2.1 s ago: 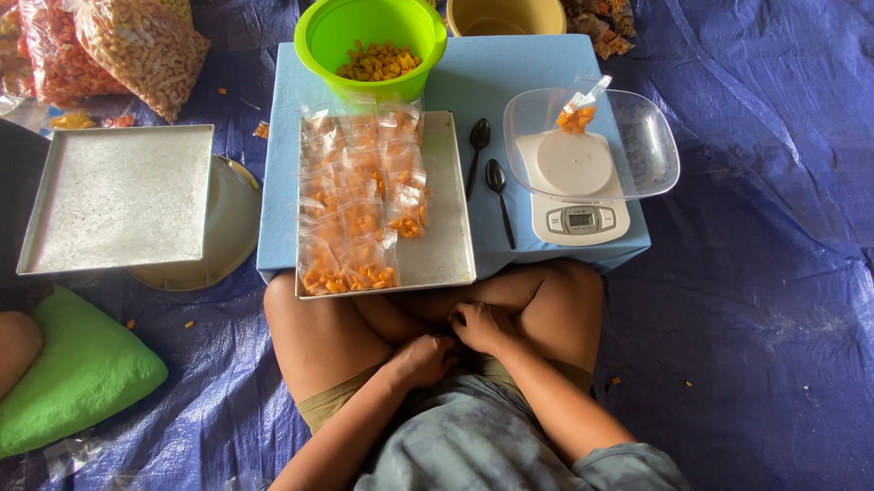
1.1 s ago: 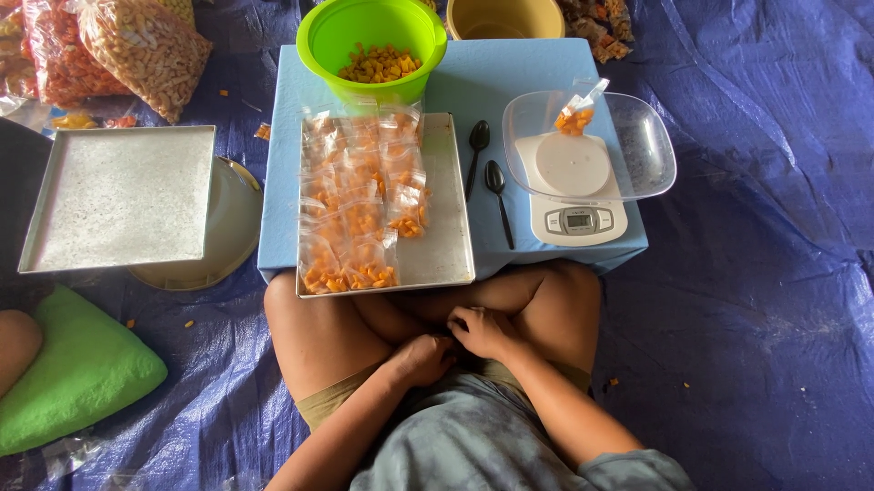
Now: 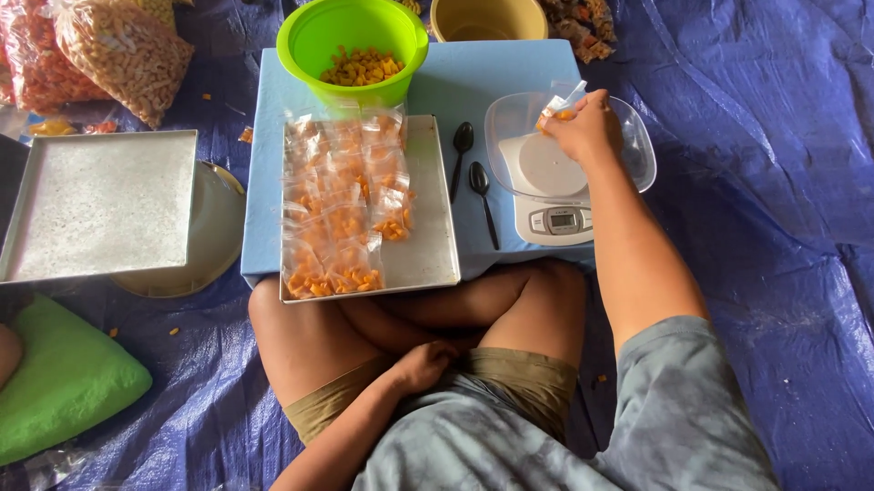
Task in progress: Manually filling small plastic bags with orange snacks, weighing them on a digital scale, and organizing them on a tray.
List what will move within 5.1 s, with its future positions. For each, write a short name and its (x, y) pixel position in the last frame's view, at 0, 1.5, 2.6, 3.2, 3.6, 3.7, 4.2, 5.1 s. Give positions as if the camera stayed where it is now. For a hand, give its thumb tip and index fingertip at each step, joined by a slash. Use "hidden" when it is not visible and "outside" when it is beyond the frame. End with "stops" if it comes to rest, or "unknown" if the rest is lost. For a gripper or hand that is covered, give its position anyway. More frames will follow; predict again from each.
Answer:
small clear bag of orange snacks: (557, 113) (381, 53) (390, 54) (406, 44) (519, 85) (541, 99) (553, 149) (553, 149)
right hand: (548, 122)/(583, 109) (375, 60)/(379, 61) (374, 54)/(393, 48) (397, 28)/(390, 32) (525, 64)/(528, 60) (550, 83)/(551, 81) (587, 122)/(590, 107) (586, 283)/(592, 277)

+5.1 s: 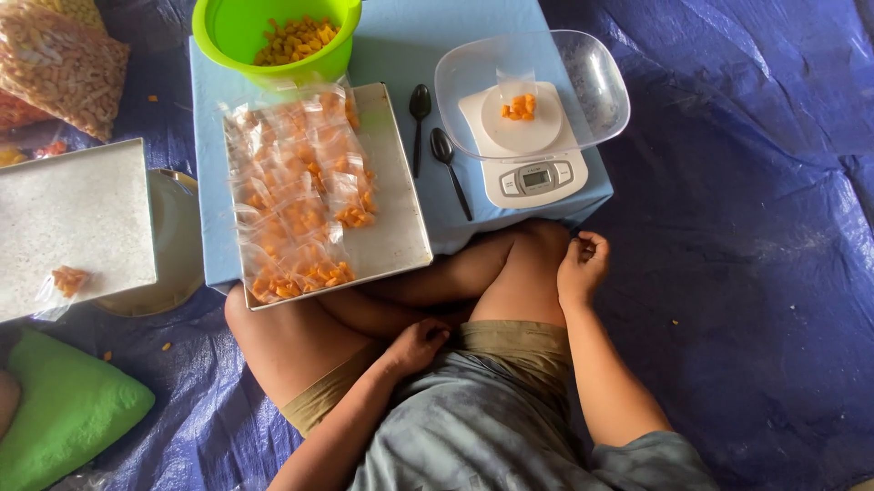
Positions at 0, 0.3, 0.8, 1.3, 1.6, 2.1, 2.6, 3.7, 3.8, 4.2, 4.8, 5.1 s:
small clear bag of orange snacks: (518, 102) (518, 102) (518, 102) (518, 102) (518, 102) (518, 102) (518, 102) (518, 102) (518, 102) (519, 107) outside outside
right hand: (577, 241)/(582, 235) (579, 243)/(582, 237) (578, 245)/(578, 240) (577, 245)/(577, 240) (577, 246)/(577, 240) (578, 246)/(579, 240) (578, 245)/(579, 240) (635, 176)/(640, 168) (611, 127)/(614, 116) (522, 100)/(538, 105) outside outside

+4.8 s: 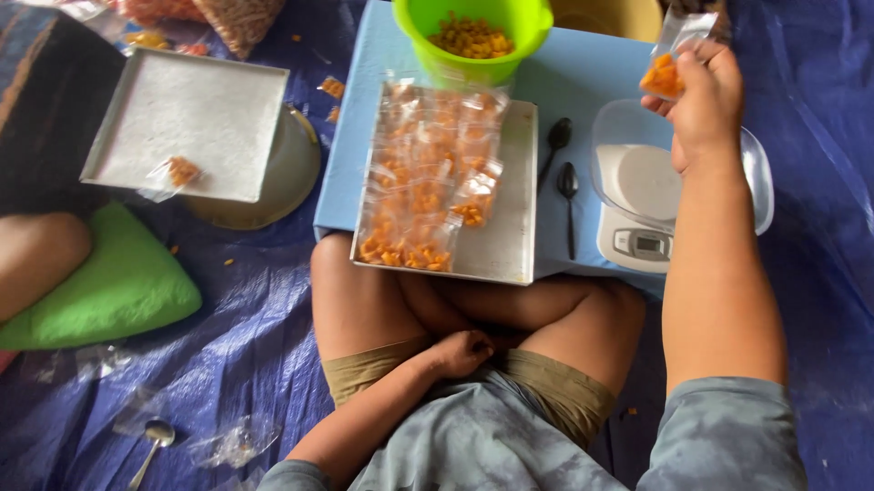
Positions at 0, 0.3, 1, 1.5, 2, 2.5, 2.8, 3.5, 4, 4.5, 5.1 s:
small clear bag of orange snacks: (669, 65) (579, 9) (526, 16) (538, 14) (628, 62) (664, 155) (568, 179) (479, 217) stops
left hand: (486, 355)/(489, 352) (485, 353)/(489, 351) (480, 354)/(485, 351) (483, 354)/(488, 352) (481, 355)/(489, 351) (478, 364)/(484, 358) (482, 363)/(483, 357) (461, 363)/(468, 359) (253, 217)/(246, 211) (202, 219)/(147, 204) (177, 209)/(159, 197)
right hand: (684, 61)/(681, 50) (596, 5)/outside outside/(538, 3) outside (652, 40)/(659, 39) (692, 138)/(692, 134) (595, 163)/(589, 155) (526, 208)/(525, 199) (565, 295)/(563, 291) (551, 298)/(550, 290) (548, 298)/(549, 289)

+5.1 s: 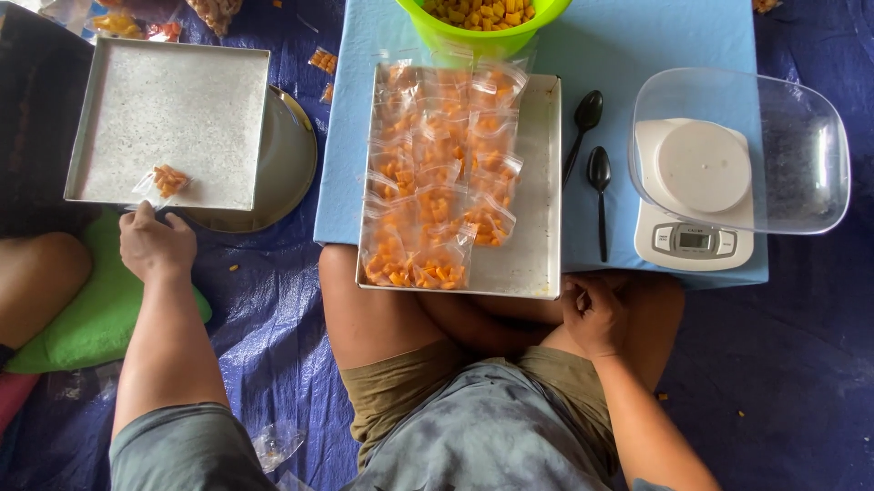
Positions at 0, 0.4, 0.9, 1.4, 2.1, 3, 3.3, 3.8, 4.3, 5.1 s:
small clear bag of orange snacks: (164, 184) (155, 178) (245, 100) (494, 185) (686, 159) (731, 112) stops
left hand: (167, 219)/(147, 207) (157, 178)/(141, 169) (207, 93)/(204, 78) (476, 173)/(491, 166) (578, 318)/(601, 281) (512, 358)/(513, 351) (513, 353)/(509, 345) (516, 352)/(510, 345) (514, 350)/(497, 354) (526, 346)/(509, 352)
right hand: (570, 288)/(570, 279) (574, 289)/(573, 280) (580, 286)/(580, 278) (604, 296)/(600, 288) (681, 167)/(694, 156) (599, 297)/(614, 291) (533, 297)/(529, 288) (526, 292)/(521, 287) stops

